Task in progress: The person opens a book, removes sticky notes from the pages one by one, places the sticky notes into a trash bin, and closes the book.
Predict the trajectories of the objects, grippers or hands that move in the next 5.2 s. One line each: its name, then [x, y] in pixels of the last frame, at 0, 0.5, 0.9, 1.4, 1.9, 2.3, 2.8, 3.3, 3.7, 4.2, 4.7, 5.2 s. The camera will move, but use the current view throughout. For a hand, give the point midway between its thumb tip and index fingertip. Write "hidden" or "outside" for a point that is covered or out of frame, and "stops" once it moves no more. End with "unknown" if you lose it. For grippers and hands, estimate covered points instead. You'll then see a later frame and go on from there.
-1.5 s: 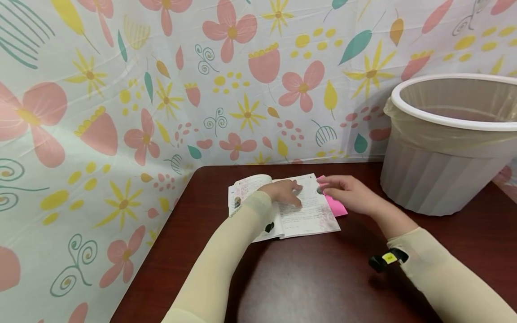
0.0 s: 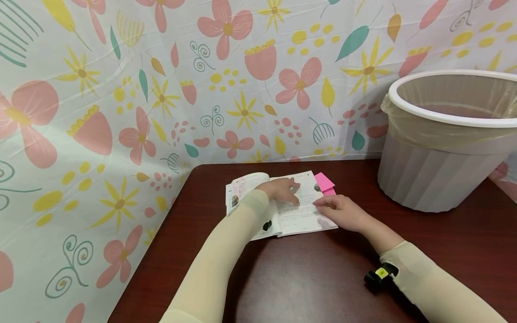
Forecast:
left hand: [308, 194] [309, 194] [309, 194] [309, 194] [309, 193] [305, 181] [299, 184] [287, 199] [281, 204] [279, 206] [277, 207] [268, 205]
right hand: [324, 207] [323, 199] [317, 191] [318, 184] [325, 178] [323, 183] [323, 183] [323, 183] [322, 183] [323, 181] [318, 172] [307, 171]

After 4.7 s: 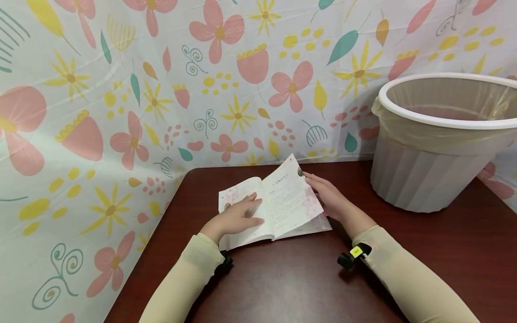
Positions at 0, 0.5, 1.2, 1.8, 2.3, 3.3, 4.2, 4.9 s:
left hand: [271, 209] [262, 208] [243, 208] [232, 211] [231, 212] [240, 195] [276, 196] [290, 184]
right hand: [311, 174] [300, 173] [276, 201] [264, 223] [265, 234] [263, 242] [275, 228] [303, 189]

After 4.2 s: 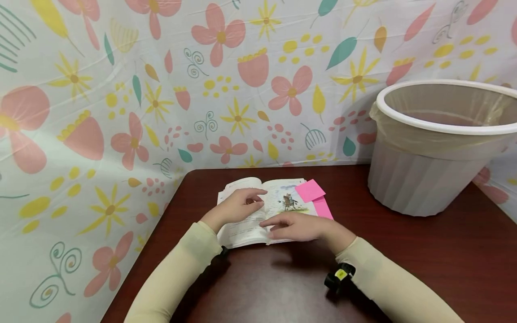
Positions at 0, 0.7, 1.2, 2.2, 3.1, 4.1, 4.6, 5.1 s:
left hand: [274, 198] [288, 186] [300, 184] [306, 197] [307, 197] unknown
right hand: [273, 230] [302, 191] [312, 186] [326, 182] [324, 187] [323, 186] stops

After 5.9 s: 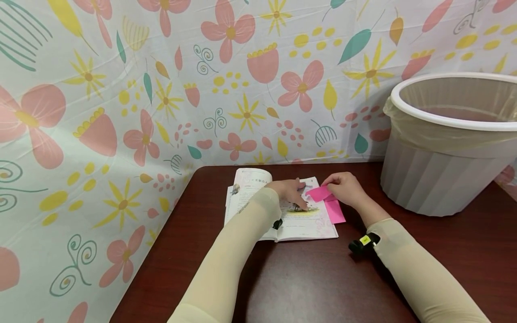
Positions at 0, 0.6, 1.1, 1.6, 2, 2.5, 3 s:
pink sticky note: [319, 193] [321, 194] [322, 194] [323, 193] [323, 191] [321, 187] [318, 180]
right hand: [334, 186] [335, 186] [335, 187] [335, 187] [335, 182] [335, 179] [332, 168]

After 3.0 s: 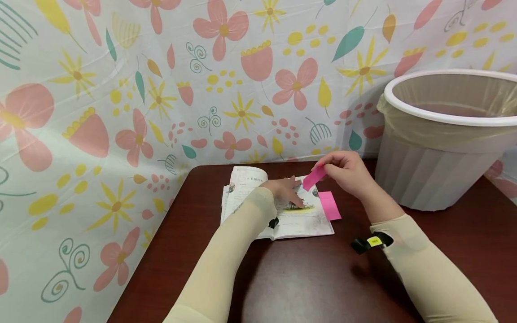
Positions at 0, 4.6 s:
right hand: [327, 165] [426, 33]

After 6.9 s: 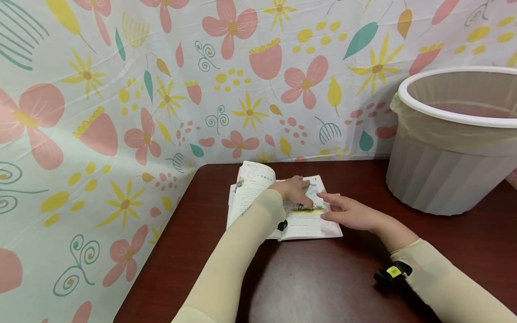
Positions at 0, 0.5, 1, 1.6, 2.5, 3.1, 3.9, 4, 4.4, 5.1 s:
right hand: [327, 205] [332, 197] [341, 189] [335, 196] [334, 199] [333, 197] [334, 198] [334, 197] [336, 194] [338, 174]

